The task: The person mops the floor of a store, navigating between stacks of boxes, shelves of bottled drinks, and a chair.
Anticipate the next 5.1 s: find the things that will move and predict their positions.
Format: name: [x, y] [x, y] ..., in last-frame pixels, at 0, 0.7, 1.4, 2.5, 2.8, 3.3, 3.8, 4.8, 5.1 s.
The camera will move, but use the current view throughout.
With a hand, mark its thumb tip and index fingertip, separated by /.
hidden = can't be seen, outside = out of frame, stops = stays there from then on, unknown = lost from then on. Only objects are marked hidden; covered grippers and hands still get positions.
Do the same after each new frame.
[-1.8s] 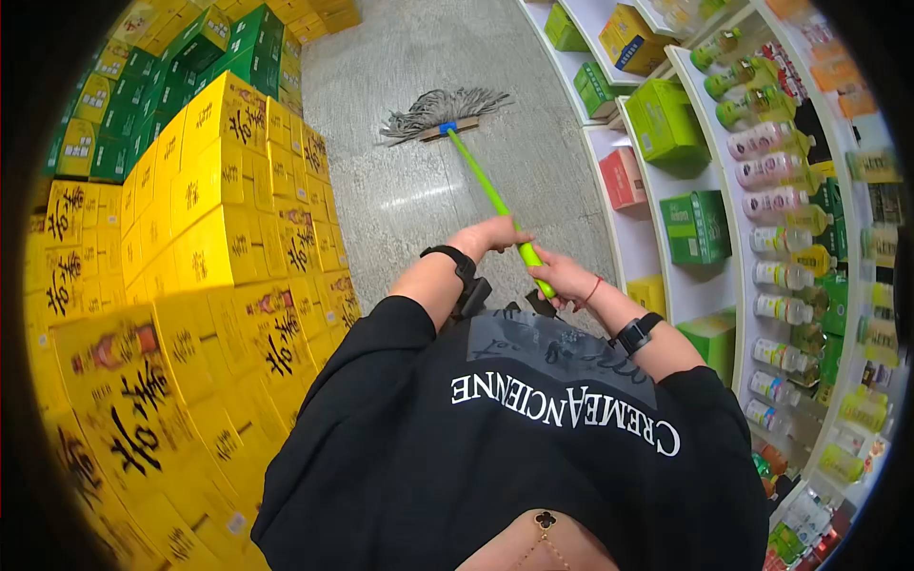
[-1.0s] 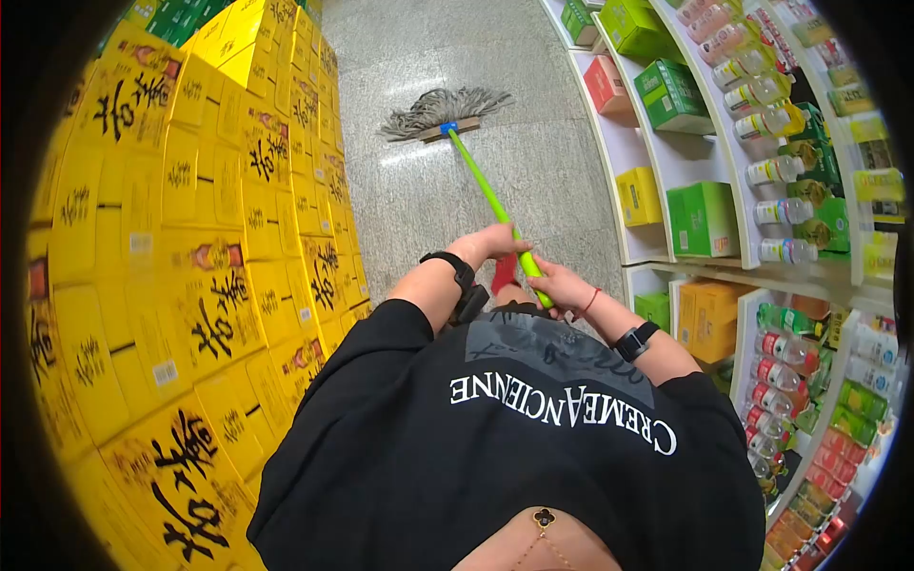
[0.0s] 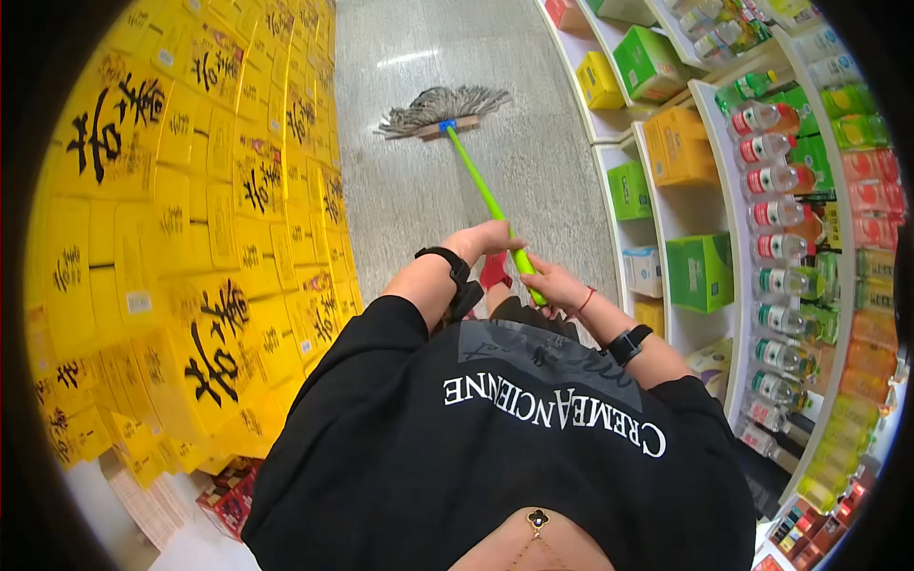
string mop with green handle: [480, 181] [531, 402] [531, 504] [554, 569] outside outside outside outside [633, 568]
left hand: [523, 249]/[505, 241] [563, 429]/[544, 415] [563, 518]/[549, 504] outside/[565, 562] outside/[578, 566] outside outside outside [641, 568]/[634, 564]
right hand: [524, 279]/[520, 261] [566, 475]/[564, 462] [560, 549]/[561, 531] outside outside outside outside outside outside

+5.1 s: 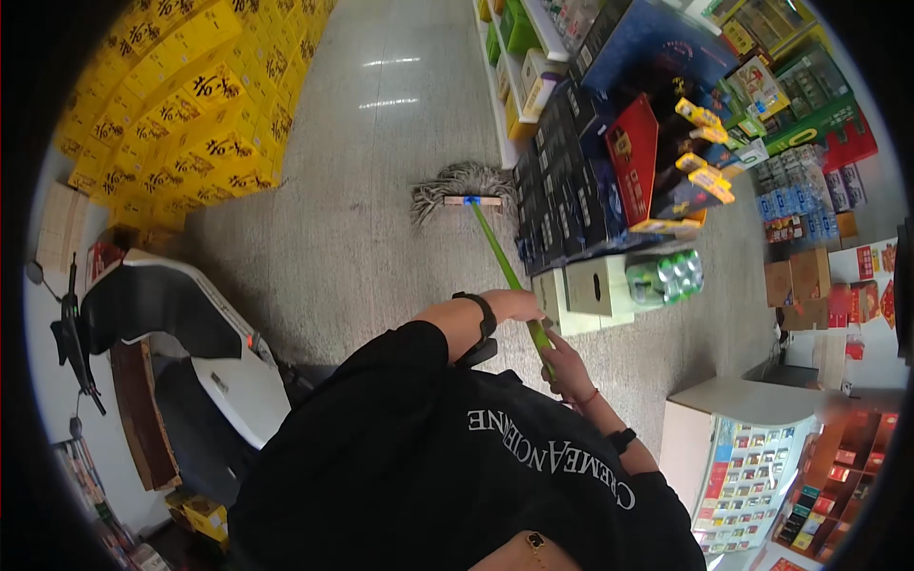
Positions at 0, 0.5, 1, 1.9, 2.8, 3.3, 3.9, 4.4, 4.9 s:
string mop with green handle: [500, 256] [506, 123] [500, 90] [468, 6] outside outside outside outside outside
left hand: [543, 321]/[525, 317] [541, 174]/[527, 177] [549, 130]/[538, 134] [484, 22]/[480, 29] outside outside outside outside outside
right hand: [546, 350]/[546, 334] [544, 160]/[533, 161] [562, 122]/[555, 119] [478, 24]/[475, 26] outside outside outside outside outside

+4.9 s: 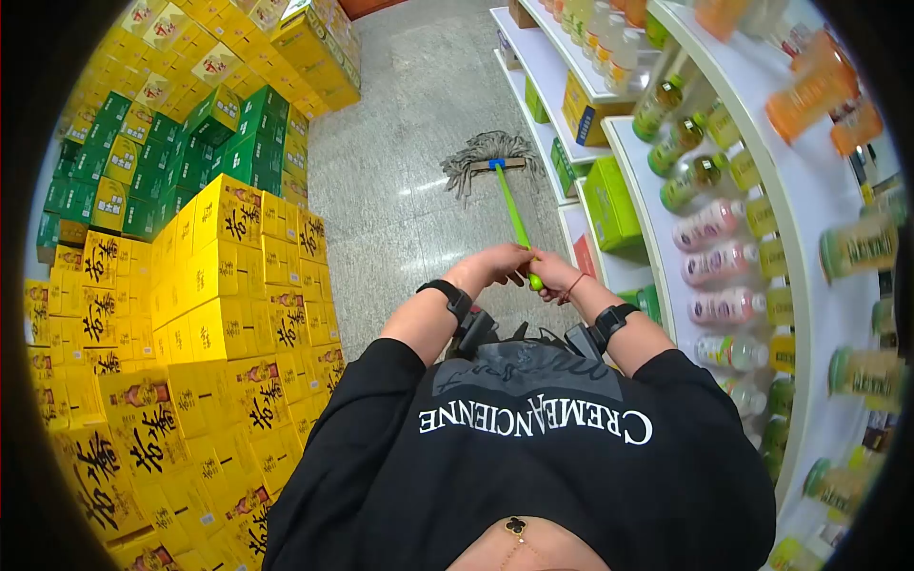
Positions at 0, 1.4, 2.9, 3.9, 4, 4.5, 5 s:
string mop with green handle: [513, 208] outside outside outside outside [390, 13] [367, 35]
left hand: [536, 252]/[536, 264] [438, 3]/[441, 11] outside outside/[399, 1] outside/[400, 4] [405, 27]/[402, 36] [383, 50]/[378, 60]
right hand: [530, 266]/[521, 259] [428, 3]/[430, 7] outside outside outside [387, 15]/[397, 17] [360, 41]/[372, 41]

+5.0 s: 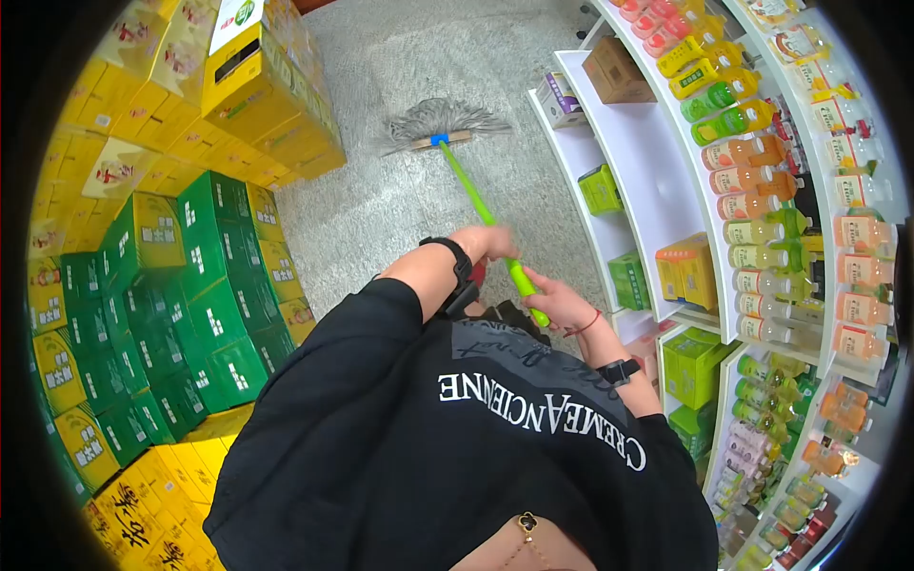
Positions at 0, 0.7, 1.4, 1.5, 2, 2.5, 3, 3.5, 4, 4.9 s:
string mop with green handle: [480, 204] [491, 364] [538, 499] [541, 511] [559, 556] outside outside outside outside outside
left hand: [523, 257]/[500, 259] [533, 374]/[516, 373] [568, 492]/[551, 492] [568, 502]/[553, 502] [582, 545]/[571, 545] [593, 570]/[582, 569] outside outside outside outside
right hand: [528, 303]/[527, 270] [546, 438]/[540, 405] [578, 537]/[574, 517] [579, 546]/[575, 527] outside/[587, 563] outside outside outside outside outside

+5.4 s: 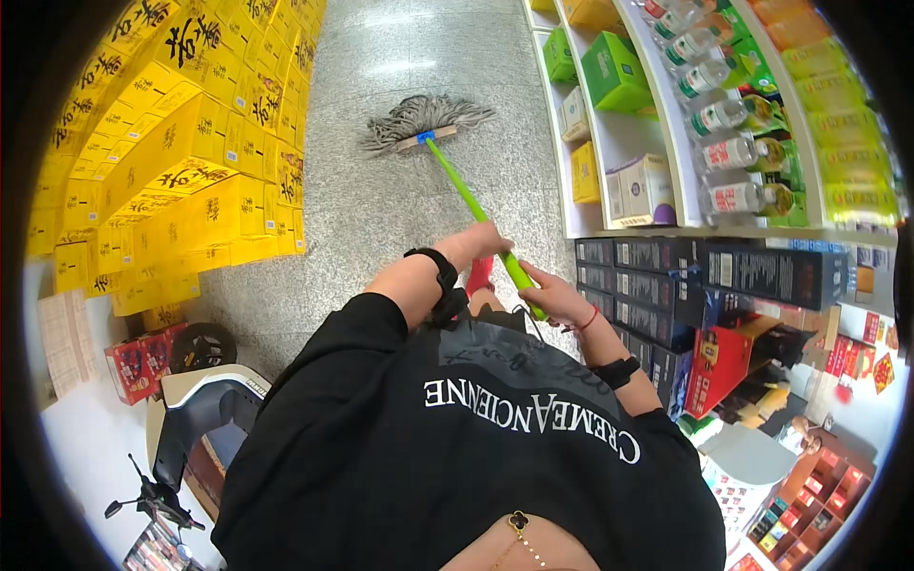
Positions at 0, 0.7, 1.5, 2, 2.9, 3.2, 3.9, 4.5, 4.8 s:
string mop with green handle: [471, 203] [546, 391] [540, 500] [578, 540] [567, 558] [586, 554] [661, 524] [715, 488] [739, 456]
left hand: [511, 248]/[491, 243] [573, 412]/[551, 400] [563, 507]/[542, 489] [598, 543]/[583, 528] [601, 563]/[588, 557] [626, 560]/[620, 550] [683, 538]/[677, 529] [731, 492]/[723, 483] [755, 459]/[745, 455]
right hand: [521, 292]/[519, 258] [586, 468]/[583, 441] [568, 546]/[566, 529] outside/[606, 559] outside outside [682, 558]/[683, 548] [740, 521]/[737, 515] [764, 486]/[760, 480]

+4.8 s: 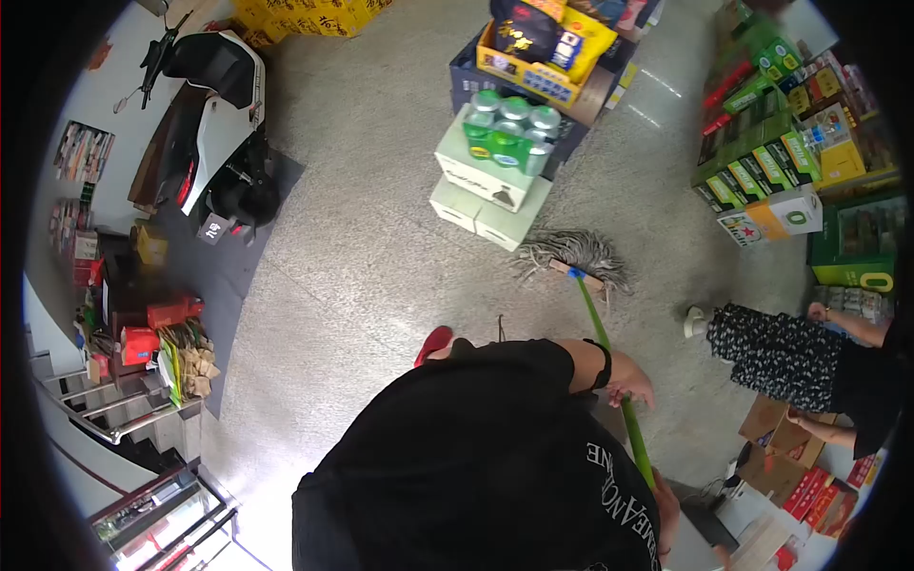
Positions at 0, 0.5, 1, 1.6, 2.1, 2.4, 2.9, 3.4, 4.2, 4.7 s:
string mop with green handle: [604, 340] [700, 231] [730, 134] [749, 68] [733, 28] [729, 19] outside outside outside outside
left hand: [651, 406]/[630, 401] [719, 280]/[703, 272] [746, 181]/[733, 181] [756, 91]/[749, 96] [741, 47]/[734, 49] [734, 41]/[729, 43] [738, 5]/[733, 9] outside outside outside
right hand: [657, 489]/[651, 470] [748, 302]/[737, 293] [772, 171]/[762, 172] [771, 81]/[765, 81] [748, 35]/[744, 34] [746, 20]/[742, 21] [738, 1]/[736, 2] outside outside outside

